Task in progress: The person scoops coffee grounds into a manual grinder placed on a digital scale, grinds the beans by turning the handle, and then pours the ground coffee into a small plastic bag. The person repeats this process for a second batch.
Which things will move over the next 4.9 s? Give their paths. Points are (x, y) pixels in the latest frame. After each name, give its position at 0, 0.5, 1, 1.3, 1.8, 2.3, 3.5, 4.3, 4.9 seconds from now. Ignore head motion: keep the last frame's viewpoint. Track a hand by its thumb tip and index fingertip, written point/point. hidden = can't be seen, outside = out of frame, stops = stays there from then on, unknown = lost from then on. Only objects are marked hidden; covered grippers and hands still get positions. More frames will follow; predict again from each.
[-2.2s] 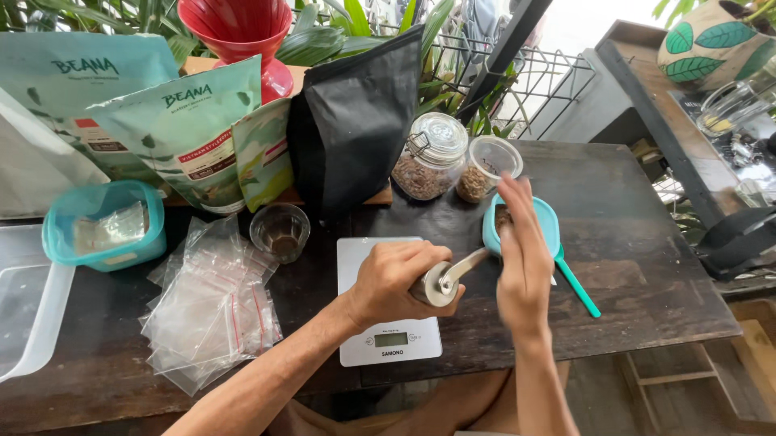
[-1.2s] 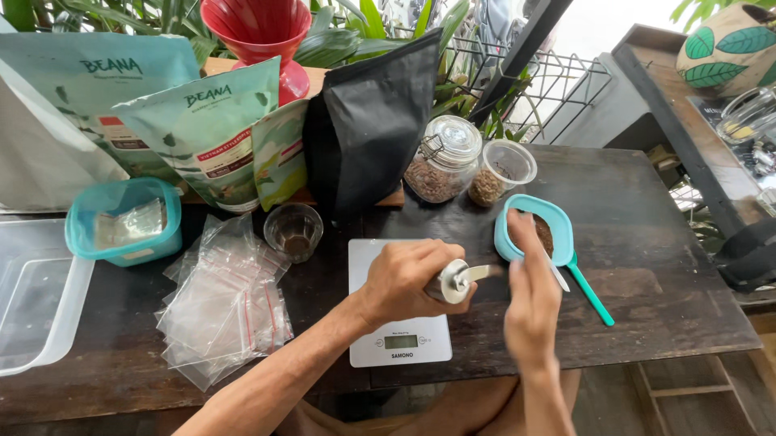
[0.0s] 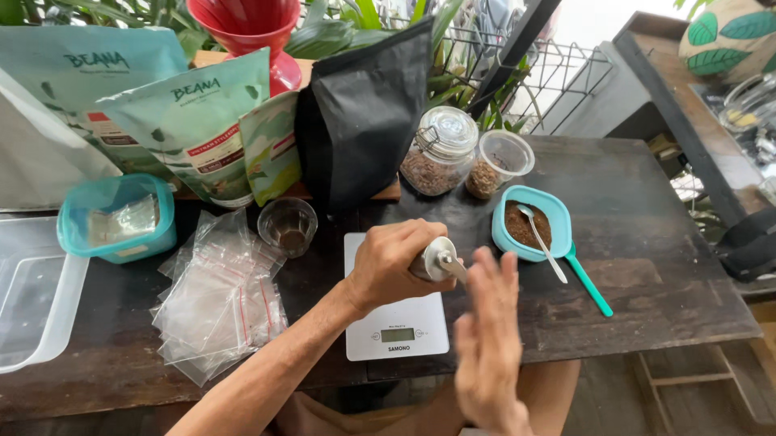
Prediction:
steel manual coffee grinder: (435, 260) (449, 302) (444, 280) (440, 275) (436, 274) (448, 287) (449, 280) (458, 279) (432, 262)
left hand: (455, 264)/(443, 241) (483, 307)/(462, 281) (460, 279)/(465, 274) (450, 275)/(454, 270) (447, 271)/(458, 257) (464, 287)/(459, 285) (471, 291)/(457, 272) (479, 284)/(465, 265) (471, 273)/(452, 248)
right hand: (466, 316)/(471, 270) (387, 190)/(370, 135) (541, 200)/(539, 151) (488, 322)/(503, 255) (444, 313)/(471, 251) (508, 214)/(501, 187) (397, 200)/(406, 166) (404, 393)/(409, 353) (508, 210)/(514, 202)

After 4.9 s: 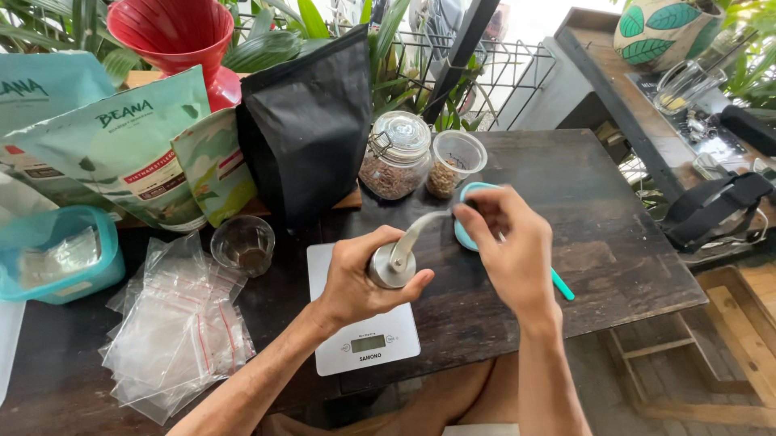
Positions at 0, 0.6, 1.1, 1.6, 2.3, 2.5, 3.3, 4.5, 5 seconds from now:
steel manual coffee grinder: (392, 266) (405, 277) (401, 280) (394, 261) (391, 278) (381, 272) (391, 258) (387, 256) (400, 265)
left hand: (431, 274)/(410, 251) (436, 277)/(415, 263) (432, 285)/(416, 263) (431, 266)/(409, 252) (411, 280)/(409, 266) (403, 273)/(400, 263) (414, 264)/(410, 254) (423, 268)/(403, 248) (411, 275)/(409, 255)
right hand: (461, 208)/(466, 201) (345, 401)/(357, 354) (445, 190)/(456, 186) (388, 390)/(409, 354) (469, 313)/(468, 269) (452, 331)/(454, 266) (418, 314)/(441, 238) (410, 165)/(398, 154) (374, 386)/(355, 371)

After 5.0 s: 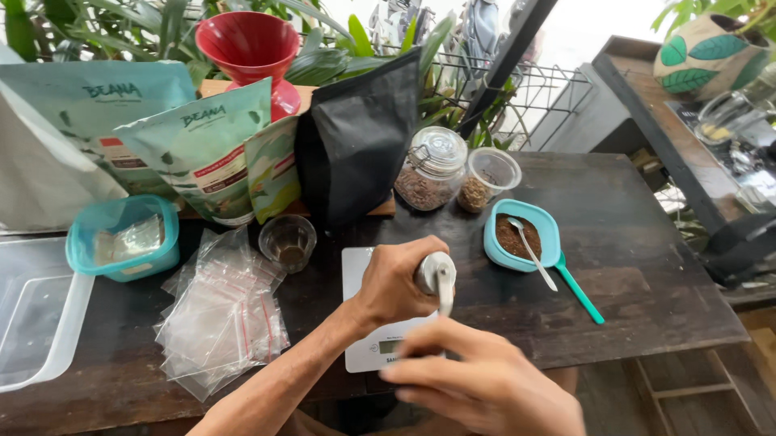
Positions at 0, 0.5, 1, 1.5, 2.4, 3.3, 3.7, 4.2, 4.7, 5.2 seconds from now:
left hand: (441, 287)/(441, 267) (440, 278)/(432, 261) (441, 281)/(439, 265) (449, 272)/(435, 264) (437, 274)/(434, 257) (439, 281)/(424, 273) (441, 272)/(432, 260) (436, 282)/(427, 278) (436, 266)/(428, 257) (433, 269)/(422, 270)
right hand: (406, 386)/(389, 369) (460, 196)/(453, 183) (401, 390)/(385, 373) (464, 191)/(458, 178) (436, 178)/(432, 167) (387, 202)/(385, 184) (491, 309)/(488, 296) (367, 267)/(363, 247) (487, 297)/(485, 286) (340, 312)/(343, 284)

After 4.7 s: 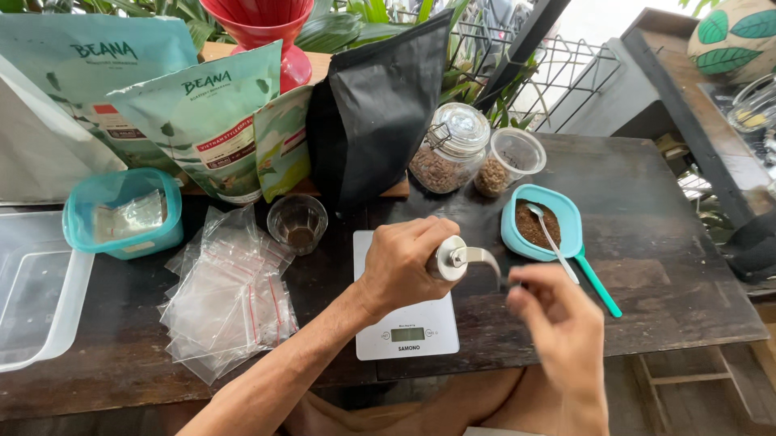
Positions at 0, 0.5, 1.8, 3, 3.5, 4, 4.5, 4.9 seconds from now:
left hand: (457, 254)/(450, 244) (455, 258)/(443, 258) (457, 262)/(454, 248) (462, 262)/(450, 253) (458, 263)/(457, 245) (469, 265)/(448, 256) (459, 258)/(453, 239) (451, 261)/(449, 261)
right hand: (512, 289)/(509, 277) (362, 307)/(366, 276) (453, 168)/(456, 152) (490, 173)/(472, 162) (439, 376)/(438, 346) (425, 176)/(402, 144) (498, 341)/(487, 309) (374, 293)/(348, 273)

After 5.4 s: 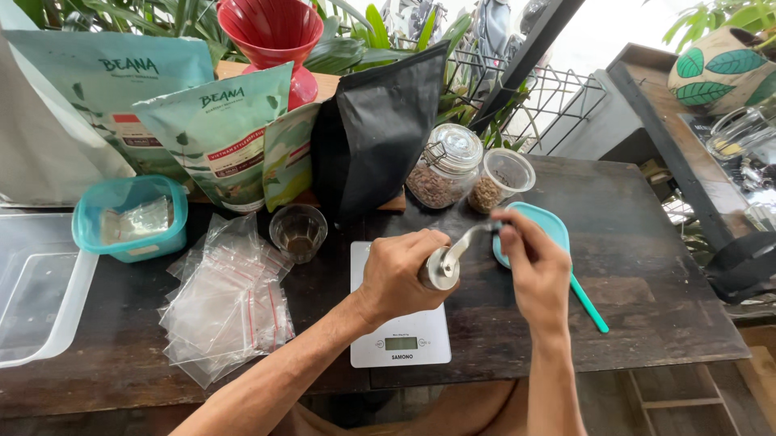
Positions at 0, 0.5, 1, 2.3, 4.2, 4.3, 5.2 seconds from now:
steel manual coffee grinder: (439, 269) (448, 277) (439, 271) (438, 262) (436, 290) (446, 283) (451, 273)
left hand: (459, 265)/(450, 257) (444, 267)/(451, 257) (454, 265)/(445, 252) (460, 261)/(448, 249) (442, 264)/(428, 262) (448, 275)/(436, 269) (449, 262)/(447, 252)
right hand: (505, 231)/(495, 219) (379, 373)/(371, 349) (482, 189)/(472, 179) (506, 248)/(500, 239) (403, 206)/(399, 187) (430, 186)/(424, 169) (365, 311)/(365, 288)

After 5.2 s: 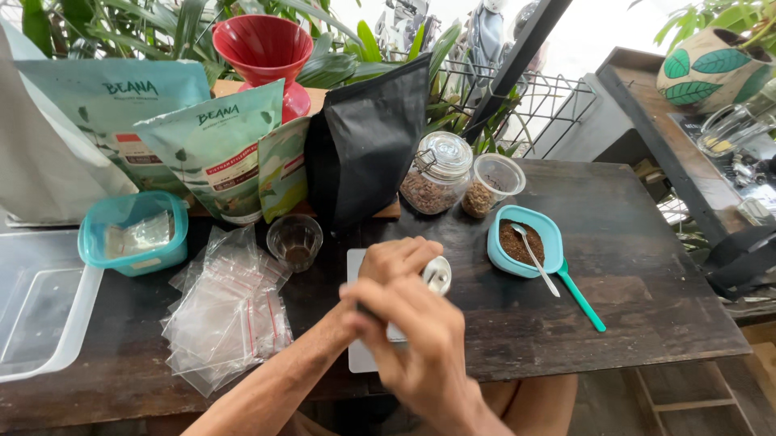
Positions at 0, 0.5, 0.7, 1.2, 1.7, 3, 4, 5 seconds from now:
left hand: (437, 266)/(435, 257) (434, 260)/(428, 253) (437, 262)/(429, 248) (428, 265)/(433, 267) (448, 274)/(442, 264) (448, 271)/(439, 262) (440, 280)/(430, 275) (446, 266)/(437, 253)
right hand: (348, 314)/(349, 292) (481, 224)/(473, 216) (484, 304)/(480, 293) (340, 303)/(343, 275) (482, 216)/(478, 204) (485, 223)/(482, 215) (387, 191)/(390, 178) (474, 293)/(471, 282)

